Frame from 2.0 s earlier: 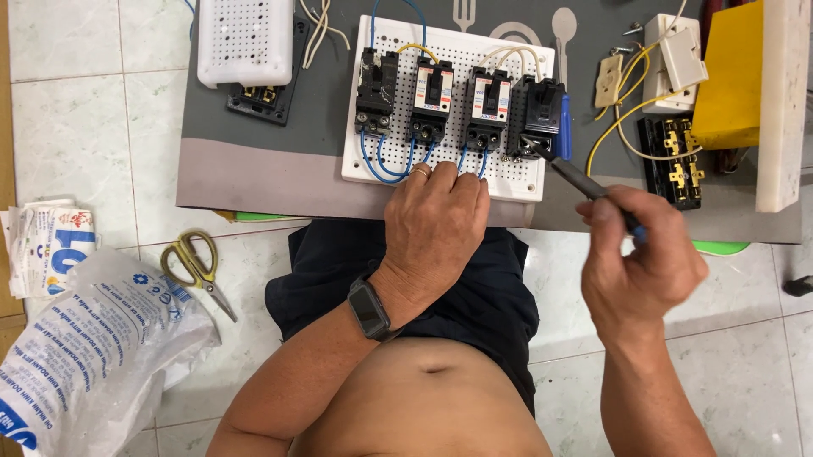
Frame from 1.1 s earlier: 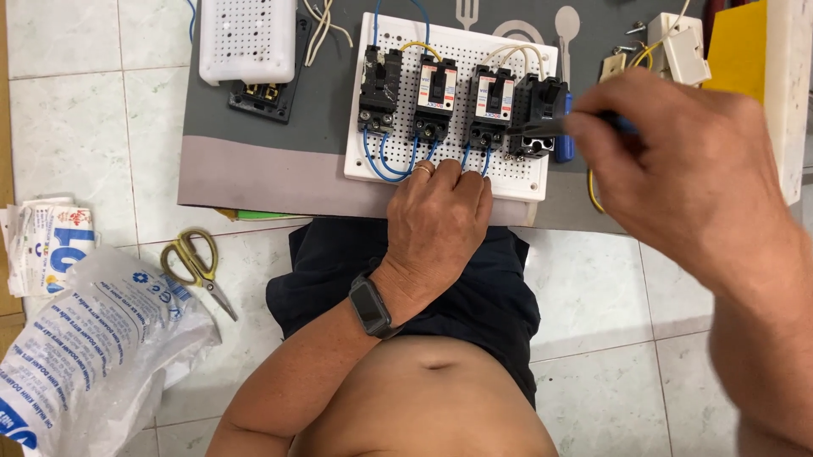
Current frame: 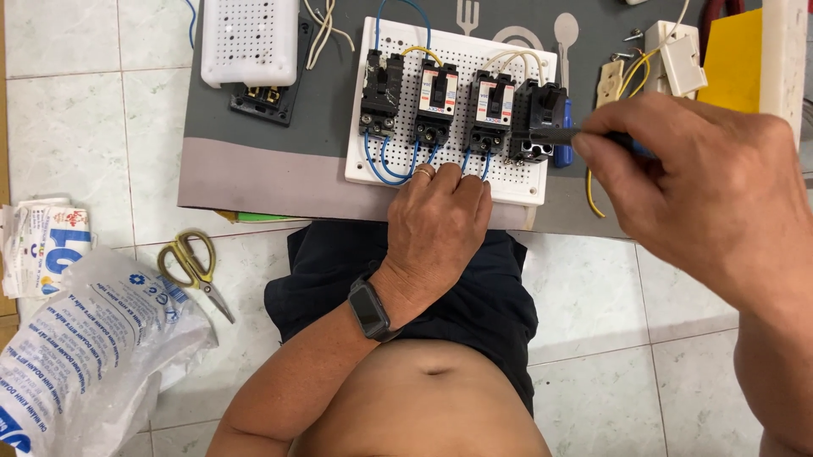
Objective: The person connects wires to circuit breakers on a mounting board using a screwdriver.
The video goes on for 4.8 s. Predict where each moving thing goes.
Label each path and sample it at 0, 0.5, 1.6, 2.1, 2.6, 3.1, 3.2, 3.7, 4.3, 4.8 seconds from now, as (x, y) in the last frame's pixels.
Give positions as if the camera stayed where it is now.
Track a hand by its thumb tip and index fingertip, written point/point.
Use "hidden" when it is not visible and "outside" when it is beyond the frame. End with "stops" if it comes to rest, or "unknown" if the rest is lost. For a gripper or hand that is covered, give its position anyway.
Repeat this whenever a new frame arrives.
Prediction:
black screwdriver with blue cap: (572, 136) (559, 133) (534, 104) (532, 108) (530, 106) (534, 102) (525, 114) (533, 100) (534, 98) (529, 108)
right hand: (597, 141)/(602, 131) (580, 132)/(586, 128) (520, 96)/(496, 42) (538, 97)/(504, 61) (549, 101)/(496, 46) (523, 106)/(500, 40) (542, 102)/(497, 63) (544, 104)/(523, 39) (539, 79)/(577, 76) (541, 90)/(572, 84)

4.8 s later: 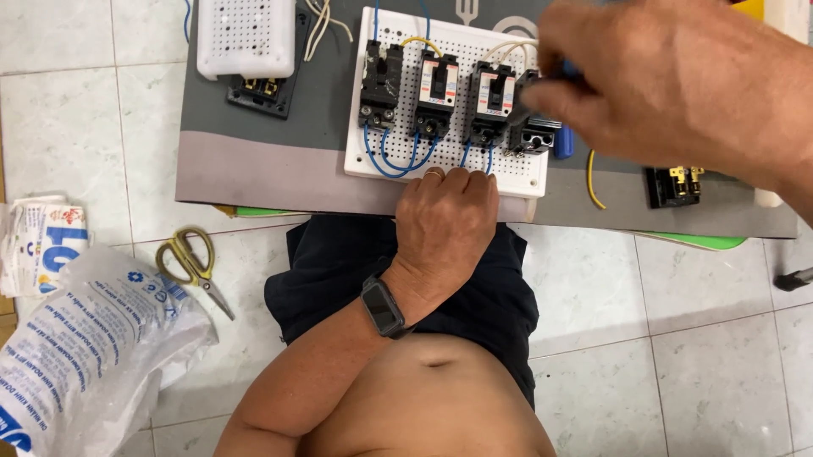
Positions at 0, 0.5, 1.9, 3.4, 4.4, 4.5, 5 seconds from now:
black screwdriver with blue cap: (533, 99) (540, 103) (547, 93) (619, 100) (590, 122) (573, 116) (566, 109)
short blue wire: (464, 157) (463, 159) (460, 158) (450, 193) stops
short blue wire: (489, 165) (487, 166) (486, 165) (492, 200) stops
right hand: (546, 81)/(576, 74) (554, 89)/(568, 64) (573, 81)/(583, 75) (604, 105)/(615, 90) (588, 126)/(585, 109) (562, 115)/(563, 107) (569, 104)/(556, 82)

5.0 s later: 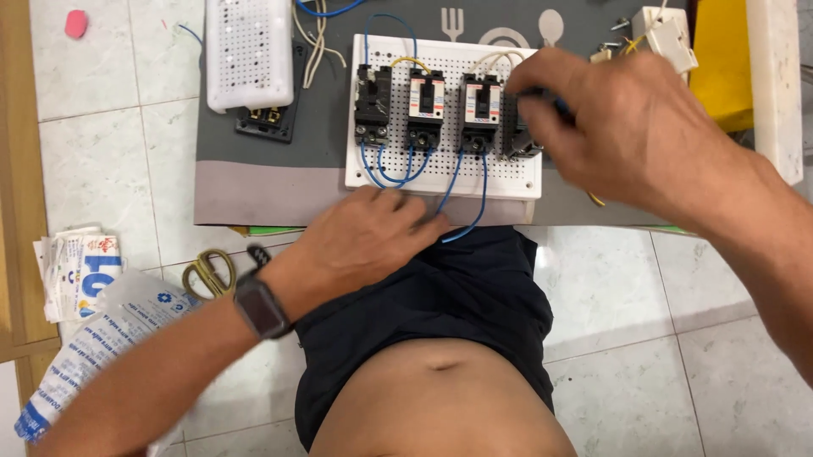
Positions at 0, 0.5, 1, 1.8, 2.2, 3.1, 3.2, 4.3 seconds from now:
black screwdriver with blue cap: (540, 104) (546, 89) (538, 116) (532, 103) (538, 94) (537, 97) (545, 96) (574, 127)
short blue wire: (446, 199) (458, 186) (459, 193) (466, 188) (466, 185) (469, 188) stops
left hand: (416, 232)/(438, 212) (450, 220)/(460, 205) (464, 207)/(467, 199) (477, 183)/(463, 185) (465, 188)/(462, 189) (481, 185)/(471, 202) (478, 185)/(472, 201) (474, 184)/(465, 205)
right hand: (542, 98)/(527, 78) (527, 89)/(530, 72) (528, 113)/(503, 72) (534, 102)/(504, 67) (522, 89)/(519, 65) (517, 98)/(507, 73) (531, 96)/(512, 67) (585, 103)/(590, 72)

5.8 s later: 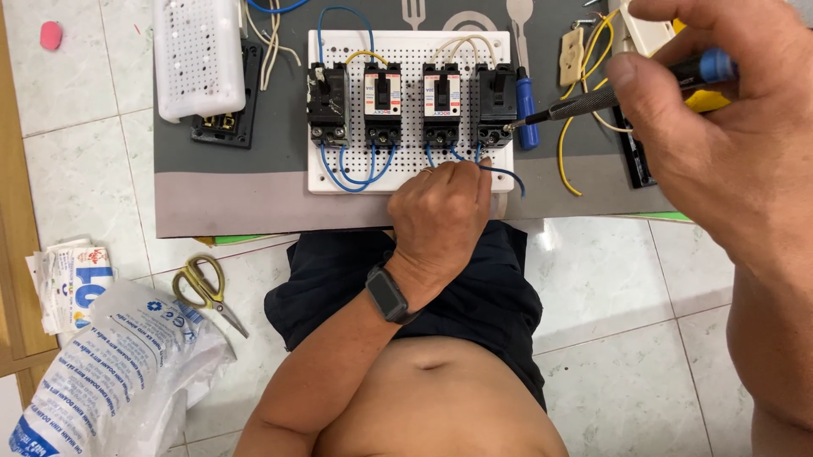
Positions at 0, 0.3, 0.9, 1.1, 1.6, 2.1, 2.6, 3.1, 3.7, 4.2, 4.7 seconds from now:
black screwdriver with blue cap: (610, 95) (587, 95) (556, 95) (549, 99) (539, 85) (514, 87) (528, 75) (522, 88) (521, 80) (513, 80) (521, 81)
right hand: (624, 58)/(642, 5) (598, 56)/(606, 9) (558, 103)/(528, 35) (553, 110)/(518, 41) (512, 74)/(517, 58) (516, 85)/(480, 38) (517, 74)/(504, 40) (521, 81)/(475, 25) (498, 68)/(501, 46) (531, 74)/(484, 42) (501, 61)/(492, 35)

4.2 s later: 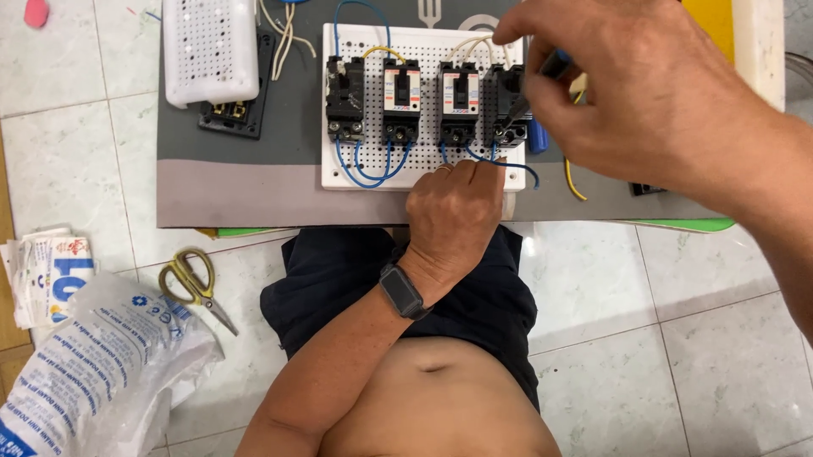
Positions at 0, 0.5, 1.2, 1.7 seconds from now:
right hand: (557, 76)/(513, 40) (527, 60)/(522, 34) (542, 55)/(511, 39) (527, 71)/(516, 37)

